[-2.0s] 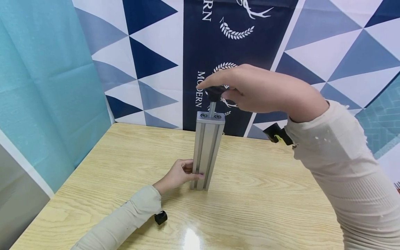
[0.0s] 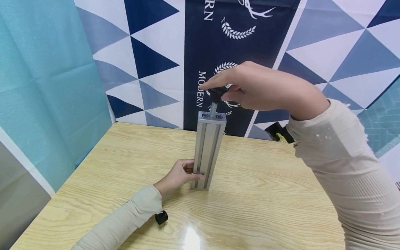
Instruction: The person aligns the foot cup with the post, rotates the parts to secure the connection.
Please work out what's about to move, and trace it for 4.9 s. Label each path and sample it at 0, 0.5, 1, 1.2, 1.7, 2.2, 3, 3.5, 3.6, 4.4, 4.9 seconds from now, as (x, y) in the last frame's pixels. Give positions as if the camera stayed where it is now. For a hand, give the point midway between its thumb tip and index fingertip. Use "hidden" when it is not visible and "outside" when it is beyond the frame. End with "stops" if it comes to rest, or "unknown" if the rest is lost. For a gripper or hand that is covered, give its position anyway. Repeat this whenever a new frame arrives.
right hand: (219, 94) (219, 91) (219, 89) (217, 88) (219, 90) (219, 91) (216, 85) (216, 92) (216, 92) (215, 92) (212, 92)

